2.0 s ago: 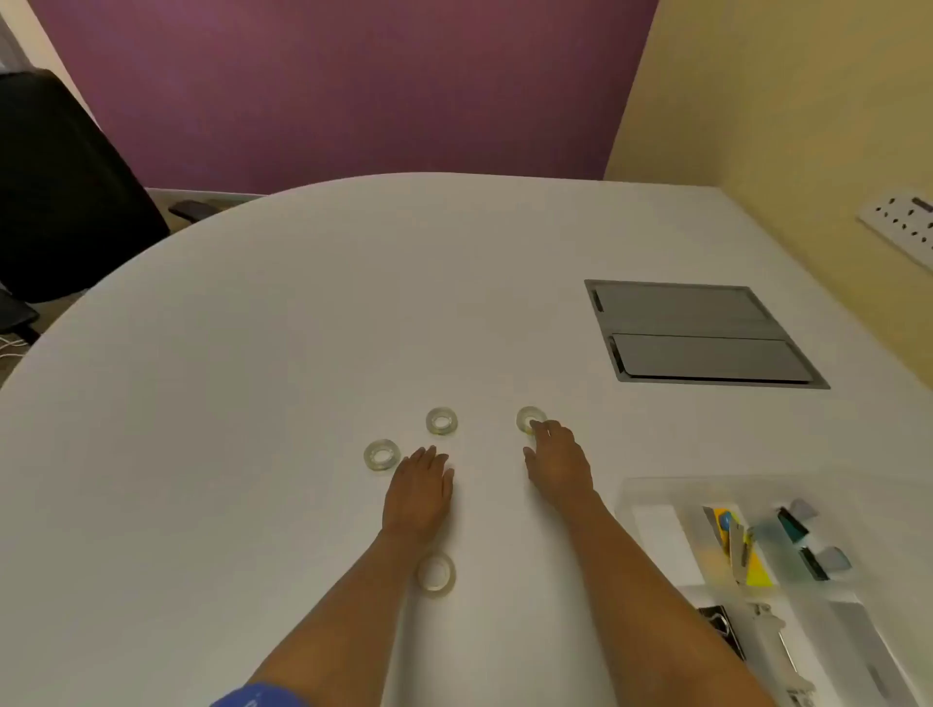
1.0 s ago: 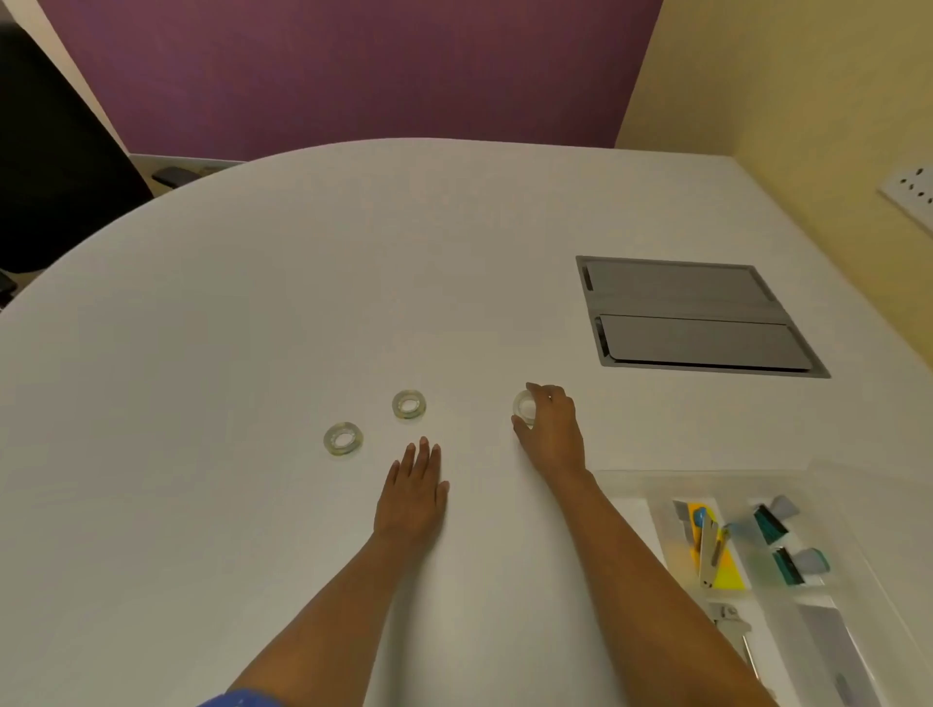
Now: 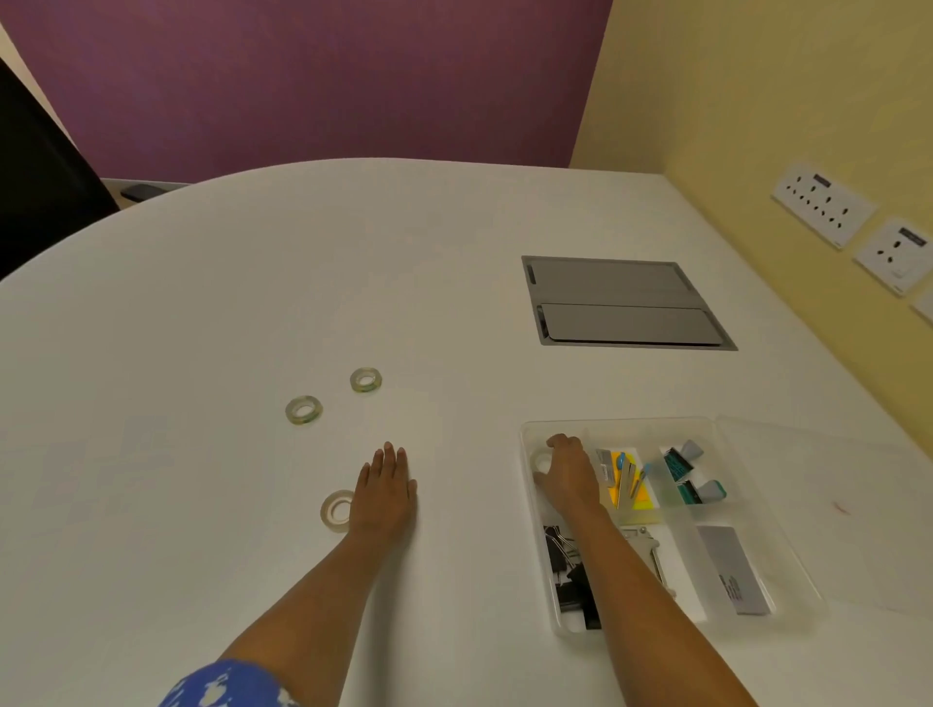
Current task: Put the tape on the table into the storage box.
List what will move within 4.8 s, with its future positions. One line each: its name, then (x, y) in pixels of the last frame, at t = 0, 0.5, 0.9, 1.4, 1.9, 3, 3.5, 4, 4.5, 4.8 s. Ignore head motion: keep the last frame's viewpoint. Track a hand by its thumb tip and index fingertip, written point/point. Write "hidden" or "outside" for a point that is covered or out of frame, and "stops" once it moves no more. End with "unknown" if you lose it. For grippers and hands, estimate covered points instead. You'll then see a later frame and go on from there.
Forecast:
small clear tape roll: (366, 380) (366, 380) (366, 380) (366, 380) (373, 375) (560, 456) (555, 459) (566, 460) stops
left hand: (409, 475)/(397, 445) (410, 472)/(397, 440) (411, 444)/(397, 415) (423, 446)/(408, 422) (422, 446)/(405, 424) (428, 479)/(410, 444) (429, 479)/(411, 444) (380, 450)/(376, 421) (302, 448)/(289, 426) (299, 451)/(286, 427)
right hand: (534, 474)/(551, 442) (545, 464)/(559, 444) (467, 388)/(473, 369) (363, 396)/(371, 360) (375, 381)/(372, 357) (567, 468)/(568, 441) (562, 470)/(557, 450) (508, 416)/(507, 399) (376, 418)/(376, 398) (325, 420)/(327, 392)

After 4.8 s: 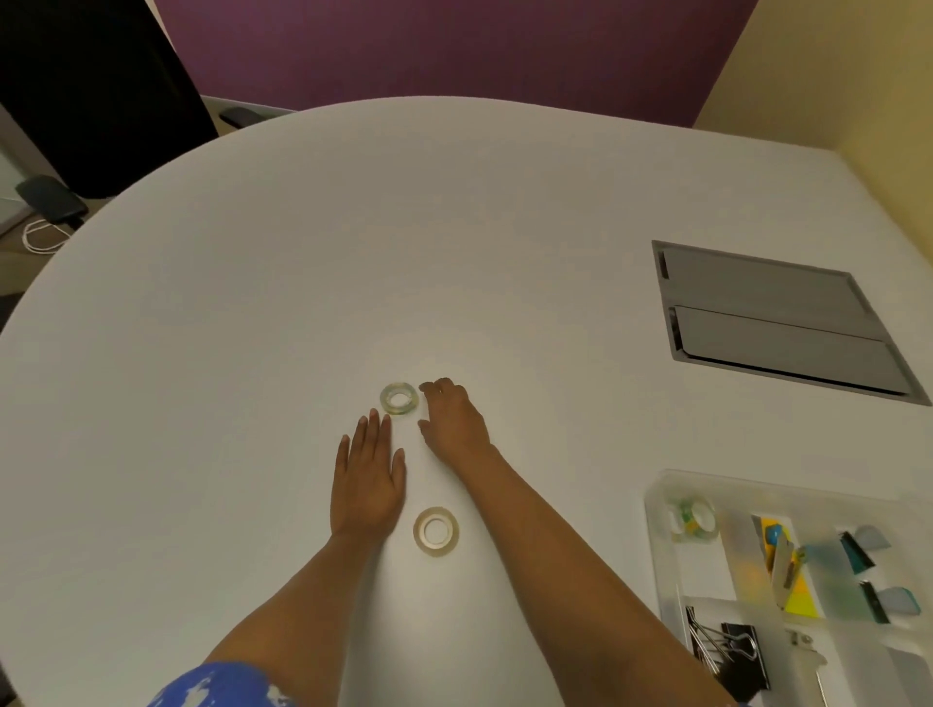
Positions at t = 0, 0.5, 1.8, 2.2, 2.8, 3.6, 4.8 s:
small clear tape roll: (399, 398) (392, 398) (687, 516) stops
beige tape roll: (436, 531) (436, 531) (436, 531) (436, 531) (436, 531) (477, 503) (685, 560)
left hand: (396, 452)/(380, 415) (396, 452)/(382, 415) (396, 501)/(384, 461) stops
right hand: (424, 417)/(427, 383) (407, 406)/(390, 383) (687, 534)/(697, 498) (680, 535)/(690, 493) (479, 514)/(479, 464) (469, 523)/(472, 469) (680, 565)/(696, 529)

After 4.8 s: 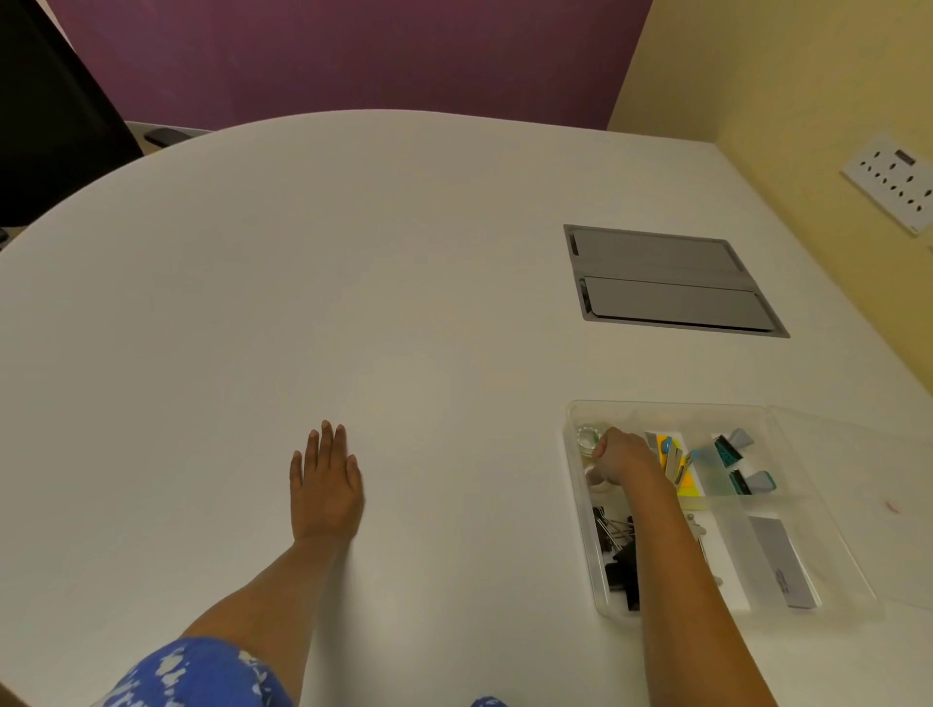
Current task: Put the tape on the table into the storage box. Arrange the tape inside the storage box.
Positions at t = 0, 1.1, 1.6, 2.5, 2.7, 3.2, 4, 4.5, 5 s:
left hand: (345, 459)/(332, 426) (376, 452)/(370, 427) (462, 428)/(462, 407) (609, 447)/(606, 423) (607, 450)/(604, 426) (621, 454)/(614, 432) (589, 445)/(581, 421) (621, 476)/(592, 447) (611, 472)/(584, 448)
right hand: (592, 478)/(605, 450) (566, 419)/(574, 404) (613, 436)/(618, 417) (672, 436)/(659, 417) (652, 440)/(639, 420) (625, 424)/(609, 408) (626, 456)/(605, 441) (628, 480)/(597, 451) (625, 475)/(603, 452)

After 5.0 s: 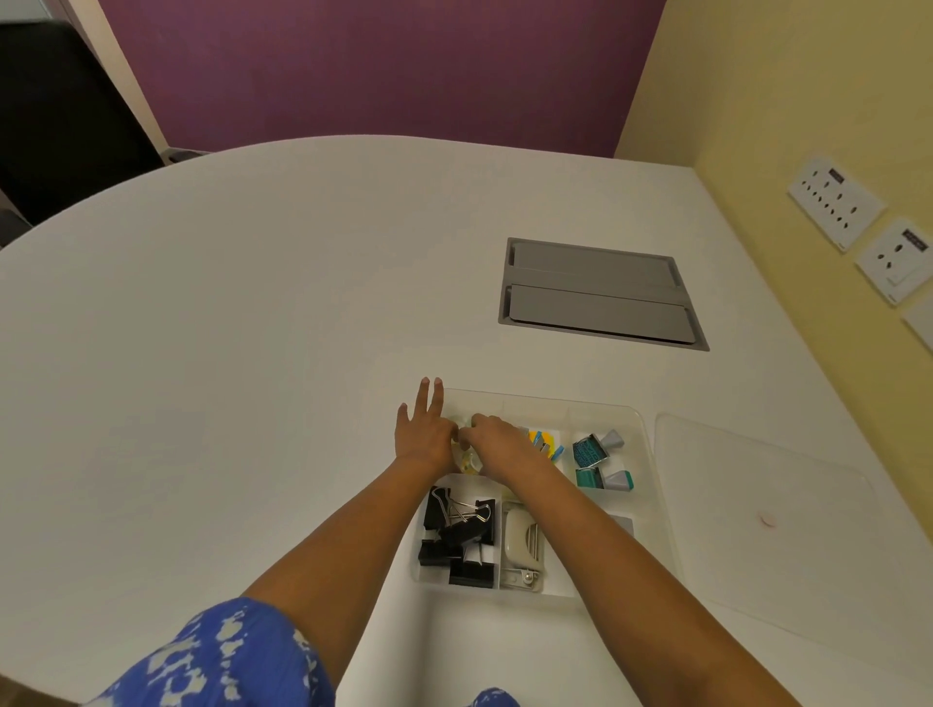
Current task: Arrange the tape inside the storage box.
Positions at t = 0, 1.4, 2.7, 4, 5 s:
left hand: (470, 458)/(454, 436) (464, 444)/(460, 418) (451, 448)/(442, 439) (479, 432)/(465, 417) (473, 428)/(467, 421)
right hand: (480, 461)/(467, 439) (485, 437)/(471, 426) (485, 442)/(474, 430) (482, 441)/(489, 429) (519, 392)/(510, 384)

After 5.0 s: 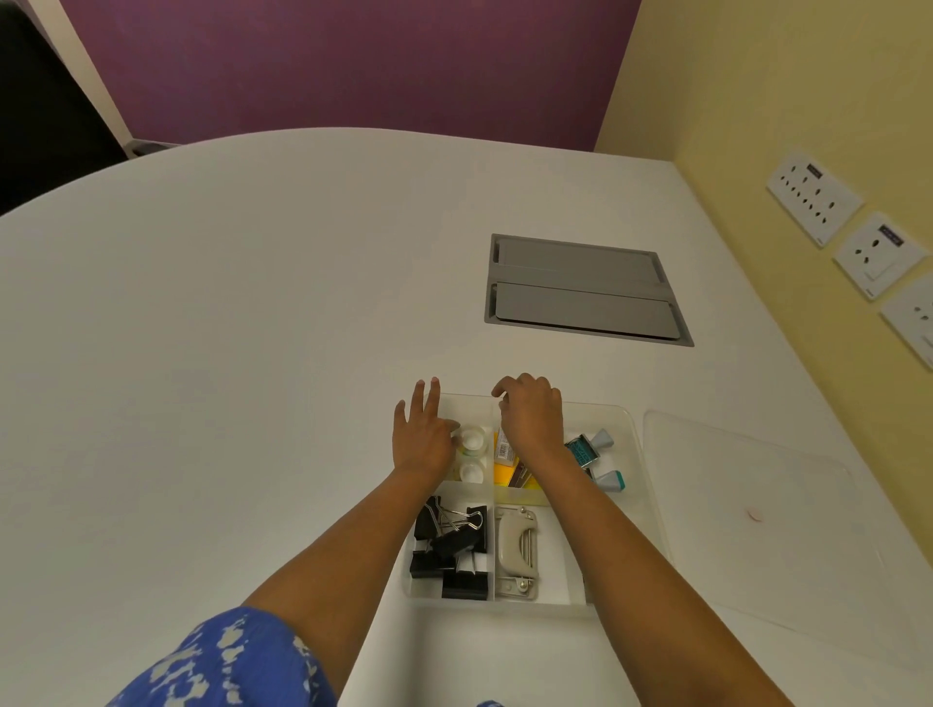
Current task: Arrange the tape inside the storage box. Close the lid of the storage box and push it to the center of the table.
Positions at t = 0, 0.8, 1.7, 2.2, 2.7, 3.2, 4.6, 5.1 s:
clear plastic lid with red sticker: (754, 515) (754, 515) (754, 515) (754, 515) (765, 526) (793, 517) (697, 414) (561, 496)
left hand: (462, 432)/(456, 425) (458, 427)/(453, 402) (489, 436)/(484, 417) (682, 427)/(669, 404) (692, 450)/(662, 419) (690, 407)/(654, 405) (508, 261)/(560, 291) (435, 378)/(432, 377)
right hand: (508, 395)/(499, 386) (504, 407)/(501, 390) (545, 449)/(546, 422) (746, 457)/(753, 432) (847, 495)/(867, 479) (879, 478)/(888, 468) (755, 399)/(742, 388) (661, 449)/(666, 426)

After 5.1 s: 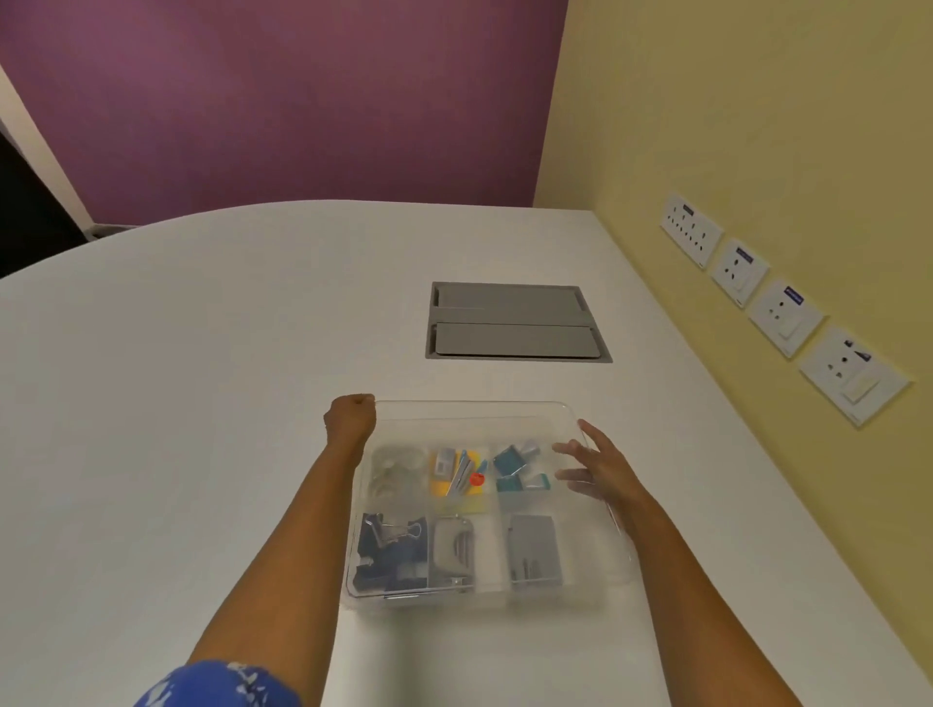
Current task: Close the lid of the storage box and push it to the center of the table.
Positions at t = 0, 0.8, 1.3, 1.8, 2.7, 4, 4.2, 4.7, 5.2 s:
clear plastic lid with red sticker: (481, 493) (464, 508) (464, 504) (462, 501) (462, 503) (462, 502) (463, 504) (466, 517) (465, 513)
left hand: (368, 403)/(368, 404) (364, 426)/(363, 418) (362, 422)/(370, 417) (359, 420)/(363, 423) (362, 418)/(363, 440) (348, 476)/(350, 481) (344, 504)/(346, 512) (345, 586)/(344, 595) (345, 587)/(340, 591)
right hand: (568, 444)/(576, 426) (562, 433)/(563, 432) (558, 419)/(555, 422) (553, 414)/(548, 430) (550, 414)/(548, 432) (557, 470)/(559, 484) (563, 497)/(565, 511) (581, 569)/(581, 570) (584, 564)/(578, 559)

